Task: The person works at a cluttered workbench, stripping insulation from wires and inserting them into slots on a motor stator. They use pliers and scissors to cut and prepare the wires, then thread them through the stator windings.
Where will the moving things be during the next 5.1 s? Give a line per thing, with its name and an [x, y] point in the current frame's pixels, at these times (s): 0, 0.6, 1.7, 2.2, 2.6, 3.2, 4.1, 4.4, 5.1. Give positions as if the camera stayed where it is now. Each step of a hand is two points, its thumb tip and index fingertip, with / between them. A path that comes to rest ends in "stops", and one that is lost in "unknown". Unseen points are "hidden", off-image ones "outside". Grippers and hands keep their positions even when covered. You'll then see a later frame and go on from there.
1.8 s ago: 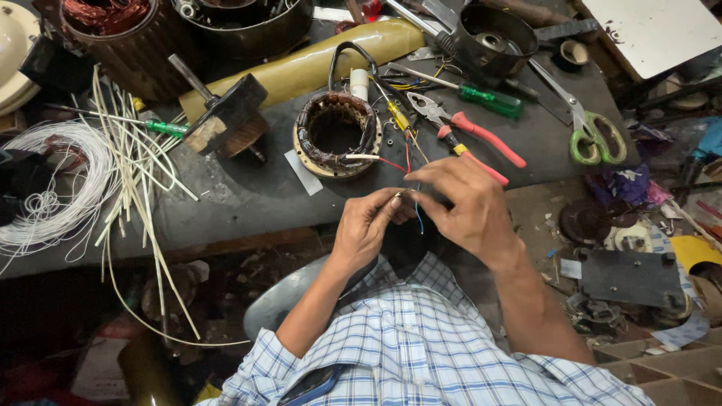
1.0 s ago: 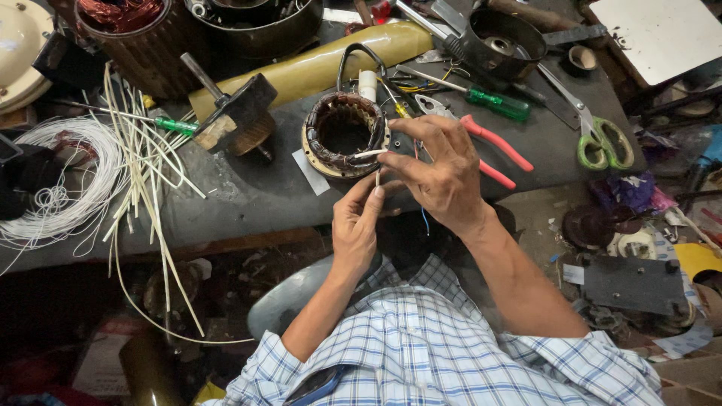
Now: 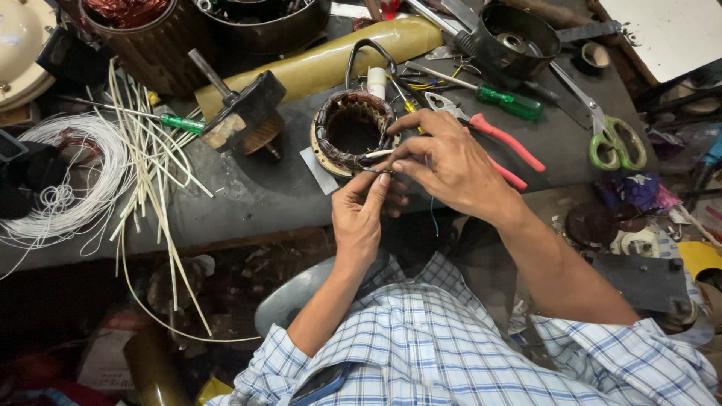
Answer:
thin blue lead wire: [432, 211] [432, 215] [434, 234] [426, 216] stops

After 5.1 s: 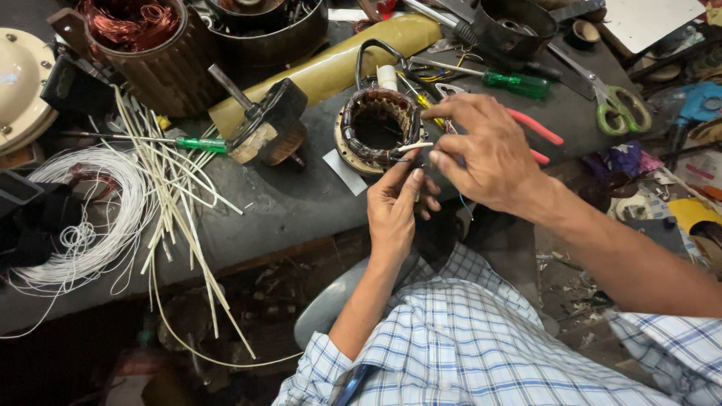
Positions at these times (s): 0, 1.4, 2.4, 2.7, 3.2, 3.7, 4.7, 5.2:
thin blue lead wire: [463, 201] [463, 197] [468, 210] [469, 210] [471, 214] [465, 203] [472, 212] [475, 216]
right hand: [435, 159]/[449, 156] [430, 165]/[439, 156] [430, 163]/[433, 152] [434, 166]/[436, 151] [432, 166]/[438, 157] stops

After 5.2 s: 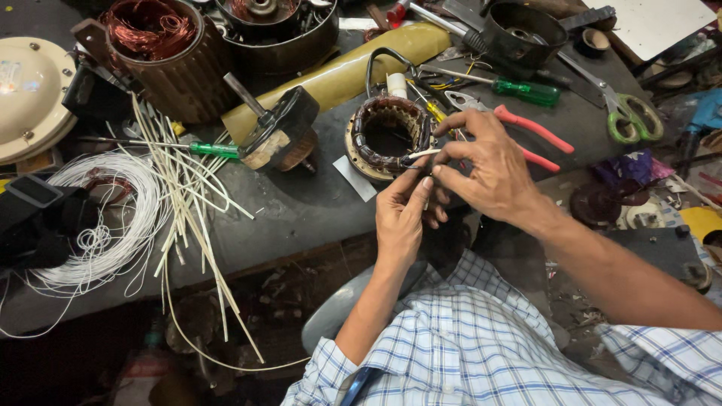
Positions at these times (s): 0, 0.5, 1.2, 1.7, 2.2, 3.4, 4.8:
short white insulation sleeve: [428, 202] [427, 202] [427, 202] [429, 196] [435, 197] [436, 185] hidden
left hand: [429, 180]/[431, 155] [427, 180]/[430, 156] [428, 179]/[430, 156] [425, 186]/[429, 157] [438, 203]/[428, 161] [432, 200]/[429, 176] [428, 180]/[421, 131]
right hand: [440, 173]/[444, 164] [443, 172]/[442, 166] [442, 170]/[437, 166] [450, 176]/[442, 160] [447, 213]/[451, 195] [440, 184]/[437, 170] [440, 183]/[443, 169]

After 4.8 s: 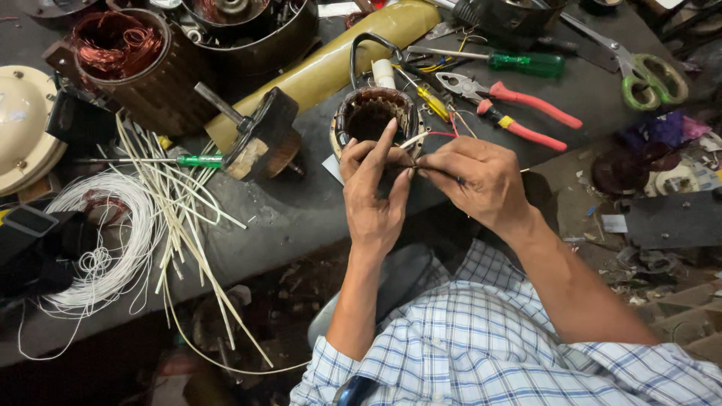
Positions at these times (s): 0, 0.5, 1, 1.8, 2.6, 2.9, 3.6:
short white insulation sleeve: hidden [441, 169] [441, 172] [435, 168] [431, 167] [421, 167] [413, 156]
thin blue lead wire: [468, 215] hidden hidden [464, 198] [466, 204] [466, 208] [456, 194]
right hand: [424, 175]/[425, 161] [424, 171]/[430, 160] [427, 178]/[438, 156] [429, 176]/[432, 159] [431, 175]/[433, 155] [425, 172]/[428, 154] [427, 162]/[424, 145]

